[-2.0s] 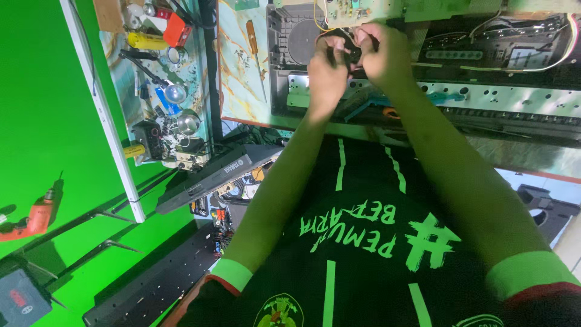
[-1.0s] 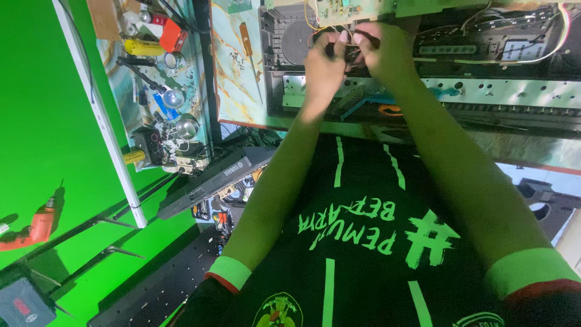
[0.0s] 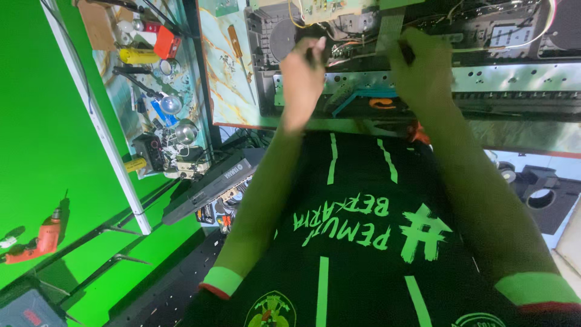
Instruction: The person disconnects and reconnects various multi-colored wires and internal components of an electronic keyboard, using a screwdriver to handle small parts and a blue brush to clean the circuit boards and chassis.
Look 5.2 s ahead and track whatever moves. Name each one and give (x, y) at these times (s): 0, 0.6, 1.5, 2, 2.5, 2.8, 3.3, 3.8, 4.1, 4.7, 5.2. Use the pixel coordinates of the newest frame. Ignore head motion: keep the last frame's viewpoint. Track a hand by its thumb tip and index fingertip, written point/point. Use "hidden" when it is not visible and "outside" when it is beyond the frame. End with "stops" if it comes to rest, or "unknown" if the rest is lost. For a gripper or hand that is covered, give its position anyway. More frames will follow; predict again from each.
blue cleaning brush: (381, 93) (384, 92) (387, 91) (415, 82) (372, 66) (379, 58) (369, 70) (389, 59) (376, 65) (412, 44) (421, 42)
small green circuit board with colored wires: (325, 59) (328, 60) (334, 61) (341, 50) (315, 66) (317, 64) (321, 61) (324, 58) (326, 56) (329, 53) (327, 51)
left hand: (322, 42)/(322, 48) (317, 61)/(335, 27) (329, 65)/(329, 50) (331, 56)/(333, 44) (330, 70)/(330, 58) (318, 61)/(330, 53) (315, 59)/(329, 49) (310, 56)/(327, 49) (312, 54)/(327, 49) stops
right hand: (391, 46)/(394, 46) (350, 71)/(343, 18) (394, 101)/(392, 86) (421, 93)/(426, 76) (389, 81)/(382, 58) (393, 75)/(388, 56) (390, 84)/(382, 59) (398, 84)/(393, 63) (387, 90)/(382, 61) (411, 63)/(405, 47) (415, 61)/(411, 47)

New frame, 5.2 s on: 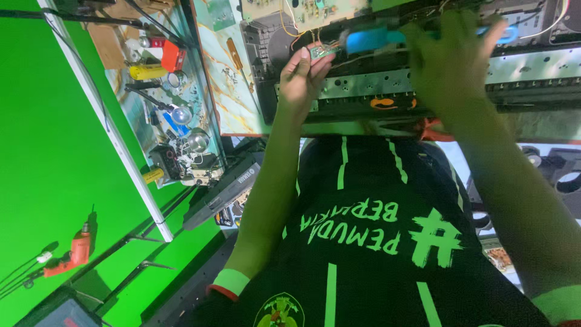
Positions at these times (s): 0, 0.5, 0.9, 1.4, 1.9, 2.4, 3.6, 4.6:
blue cleaning brush: (413, 36) (412, 40) (426, 66) (434, 72) (478, 78) stops
small green circuit board with colored wires: (320, 52) (326, 49) (328, 48) (337, 53) (356, 50) (362, 50) (366, 51) (368, 52)
left hand: (302, 53)/(318, 46) (303, 45)/(320, 38) (316, 36)/(318, 26) (348, 67)/(322, 21) (362, 65)/(332, 18) (363, 65)/(340, 17) (368, 66)/(351, 20) (370, 67)/(359, 20)
right hand: (410, 55)/(404, 41) (423, 43)/(419, 34) (419, 65)/(419, 54) (420, 80)/(431, 69) (393, 72)/(400, 66) (370, 58)/(374, 58) (386, 56)/(384, 59) (383, 61)/(386, 64)

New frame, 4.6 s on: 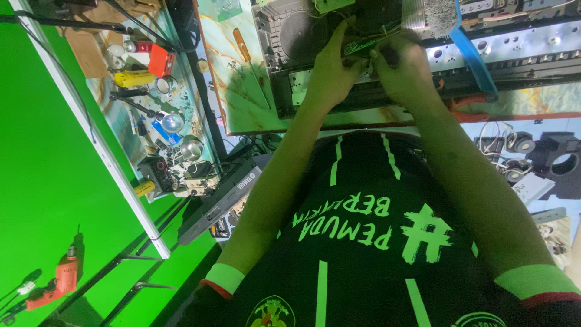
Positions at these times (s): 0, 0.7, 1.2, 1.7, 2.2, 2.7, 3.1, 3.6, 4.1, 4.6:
blue cleaning brush: (465, 47) (465, 47) (465, 47) (465, 47) (465, 47) (465, 47) (465, 47) (465, 47) (555, 34) (464, 33)
small green circuit board with colored wires: (361, 44) (361, 45) (367, 45) (360, 39) (324, 47) stops
left hand: (363, 60)/(350, 14) (364, 57)/(351, 11) (367, 59)/(353, 16) (356, 35)/(343, 14) (345, 99)/(353, 98) (324, 104)/(329, 99) (310, 84)/(306, 82) (300, 78)/(294, 77) (315, 68)/(310, 66) (395, 38)/(367, 21)
right hand: (375, 54)/(378, 57) (372, 43)/(376, 43) (392, 42)/(397, 41) (402, 74)/(396, 87) (357, 105)/(354, 92) (338, 113)/(324, 84) (328, 85)/(329, 77) (336, 87)/(335, 81) (455, 68)/(479, 40) (445, 64)/(461, 54)

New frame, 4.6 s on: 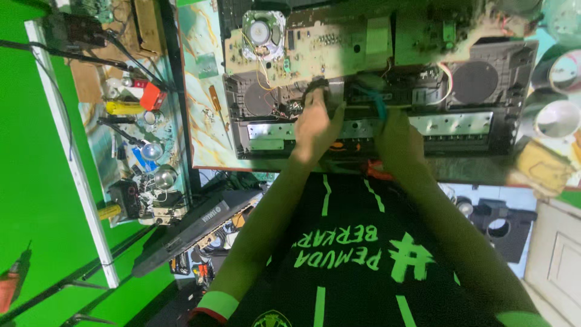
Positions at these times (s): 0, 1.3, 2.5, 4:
blue cleaning brush: (380, 107) (375, 103) (422, 93) (378, 98)
left hand: (343, 103)/(324, 89) (325, 95)/(310, 95) (315, 89)/(313, 105) (302, 79)/(313, 100)
right hand: (381, 126)/(392, 120) (384, 115)/(378, 103) (424, 106)/(418, 91) (381, 107)/(378, 95)

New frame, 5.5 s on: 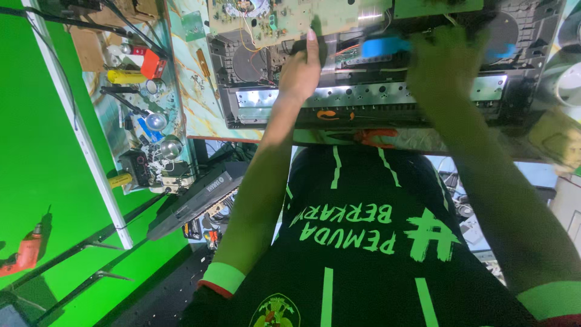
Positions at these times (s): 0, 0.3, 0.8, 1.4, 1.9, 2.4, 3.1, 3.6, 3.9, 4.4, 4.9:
blue cleaning brush: (419, 46) (417, 45) (435, 43) (397, 54) (458, 52) (476, 67) (434, 50) (455, 38) (436, 47) (463, 35) (461, 42)
left hand: (310, 33)/(317, 69) (310, 35)/(318, 72) (312, 37)/(316, 73) (315, 38)/(313, 67) (333, 54)/(324, 56) (395, 50)/(371, 41) (371, 52)/(381, 31) (376, 55)/(380, 30) (377, 56)/(380, 37) (379, 54)/(377, 39) (376, 60)/(372, 43)
right hand: (412, 67)/(411, 46) (411, 61)/(403, 48) (437, 54)/(434, 38) (394, 63)/(393, 55) (459, 56)/(465, 48) (479, 76)/(482, 71) (443, 62)/(436, 52) (442, 54)/(449, 36) (431, 59)/(435, 42) (455, 43)/(455, 33) (460, 46)/(456, 34)

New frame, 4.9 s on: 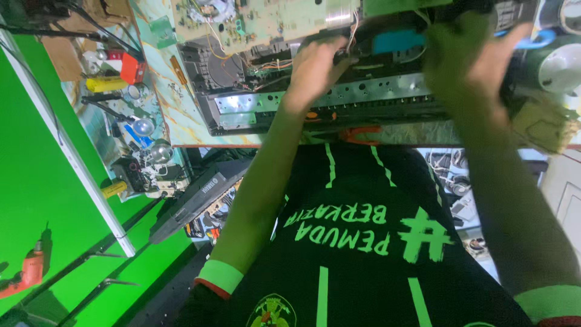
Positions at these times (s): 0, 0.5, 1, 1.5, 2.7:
blue cleaning brush: (436, 39) (399, 48) (487, 56) (497, 71) (493, 48)
left hand: (351, 60)/(346, 43) (349, 59)/(351, 41) (358, 46)/(348, 22) (377, 44)/(376, 25) (401, 56)/(403, 42)
right hand: (435, 43)/(430, 30) (407, 54)/(406, 51) (484, 66)/(483, 51) (494, 80)/(495, 70) (485, 60)/(483, 47)

